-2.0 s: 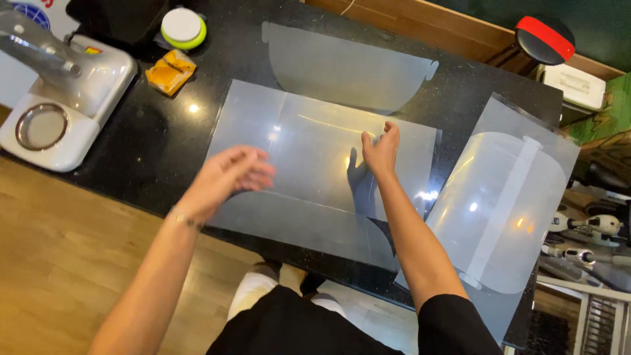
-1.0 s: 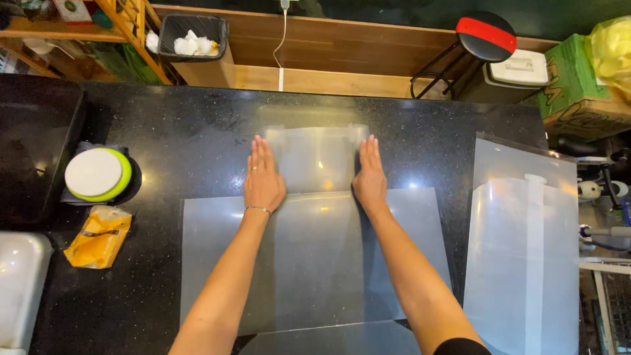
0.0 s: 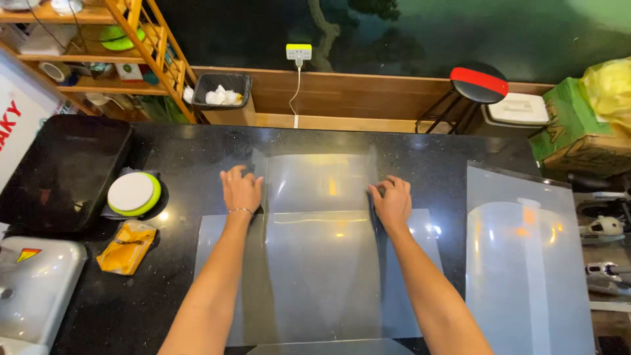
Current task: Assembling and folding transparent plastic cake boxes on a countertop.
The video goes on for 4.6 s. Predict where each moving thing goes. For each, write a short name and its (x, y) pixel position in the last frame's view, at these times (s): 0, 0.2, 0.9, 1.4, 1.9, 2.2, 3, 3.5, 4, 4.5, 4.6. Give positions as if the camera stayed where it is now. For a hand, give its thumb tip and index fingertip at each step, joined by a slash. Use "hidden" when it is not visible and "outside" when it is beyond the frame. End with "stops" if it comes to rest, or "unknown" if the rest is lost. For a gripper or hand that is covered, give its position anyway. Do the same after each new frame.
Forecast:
transparent plastic cake box sheet: (320, 271) (333, 289) (324, 273) (316, 273) (322, 278) (325, 274) (320, 273) (329, 276) (316, 271) stops
left hand: (262, 180)/(252, 176) (275, 204)/(254, 196) outside/(308, 291) (334, 344)/(307, 289) (340, 345)/(308, 292) (334, 343)/(311, 296) (330, 347)/(307, 298) (332, 347)/(311, 298) (337, 351)/(311, 298) (328, 342)/(305, 288) (325, 344)/(304, 289)
right hand: (371, 189)/(379, 185) (372, 209)/(390, 199) (415, 245)/(441, 253) (412, 244)/(428, 251) (406, 275)/(433, 263) (442, 329)/(465, 321) (433, 295)/(458, 300) (364, 278)/(386, 228) (326, 257)/(357, 217) (328, 304)/(355, 259) (329, 306)/(355, 263)

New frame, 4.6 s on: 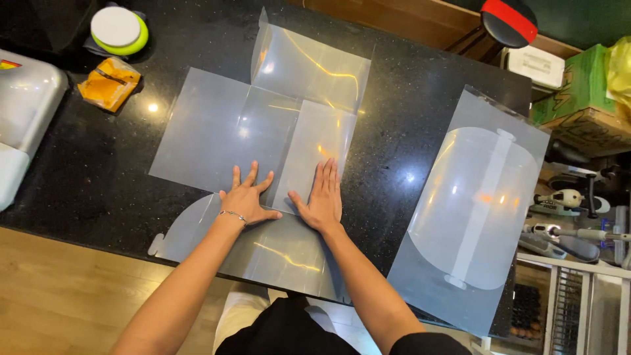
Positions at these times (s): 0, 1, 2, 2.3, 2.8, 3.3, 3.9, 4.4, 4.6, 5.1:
transparent plastic cake box sheet: (289, 155) (297, 163) (316, 168) (301, 164) (301, 158) (302, 152) (302, 110) (279, 121) (291, 111) (291, 105)
left hand: (280, 220)/(272, 173) (221, 158)/(173, 143) (283, 159)/(249, 108) (292, 161)/(254, 113) (279, 151)/(259, 111) (282, 155)/(251, 119) (190, 130)/(155, 117) (196, 196)/(180, 182) (223, 205)/(223, 169) (257, 228)/(236, 175)
right hand: (290, 192)/(324, 162) (371, 177)/(403, 153) (395, 197)/(407, 189) (372, 180)/(405, 155) (243, 112)/(256, 91) (262, 93)/(271, 84) (373, 262)/(371, 252) (325, 218)/(344, 198) (335, 215)/(344, 186) (294, 226)/(330, 183)

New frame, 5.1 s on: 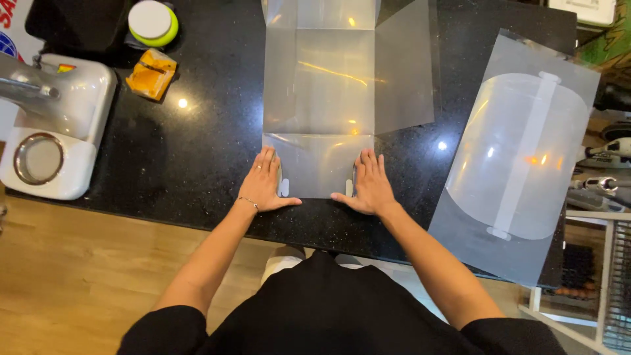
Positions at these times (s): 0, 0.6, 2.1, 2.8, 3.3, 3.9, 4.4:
transparent plastic cake box sheet: (319, 84) (327, 93) (328, 126) (333, 126) stops
left hand: (299, 202)/(275, 156) (294, 200)/(276, 154) (419, 173)/(409, 168) (405, 176)/(401, 170) (395, 167)/(392, 160) (396, 166)/(389, 167) (406, 174)/(403, 170)
right hand: (332, 198)/(364, 155) (345, 199)/(374, 150) (424, 161)/(412, 165) (418, 162)/(405, 161) (420, 165)/(408, 163) (416, 172)/(424, 176) (416, 168)/(431, 171)

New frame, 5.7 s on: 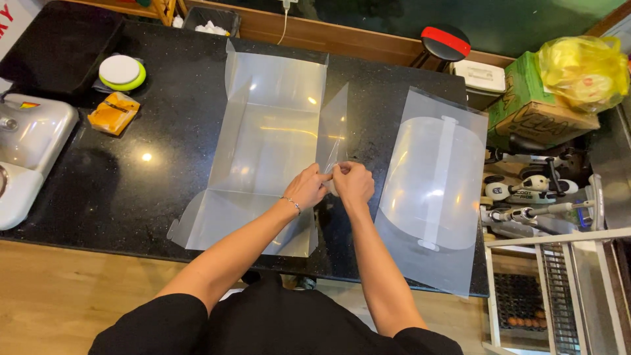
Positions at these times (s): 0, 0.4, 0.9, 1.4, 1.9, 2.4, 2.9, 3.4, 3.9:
transparent plastic cake box sheet: (268, 150) (270, 151) (266, 154) (263, 161) (266, 165) (266, 162) (270, 157) (263, 163) (265, 166)
left hand: (323, 187)/(333, 176) (322, 185)/(325, 167) (321, 181)/(327, 169) (328, 199)/(325, 156) (327, 167)/(320, 162) (337, 146)/(323, 144) (317, 143)/(319, 132) (314, 140)/(319, 140) (321, 155)/(320, 157)
right hand: (337, 166)/(341, 166) (339, 171)/(343, 163) (336, 173)/(340, 178) (339, 163)/(344, 148) (341, 159)/(346, 157) (346, 149)/(346, 143) (360, 148)/(357, 150) (353, 150)/(356, 137) (353, 151)/(363, 121)

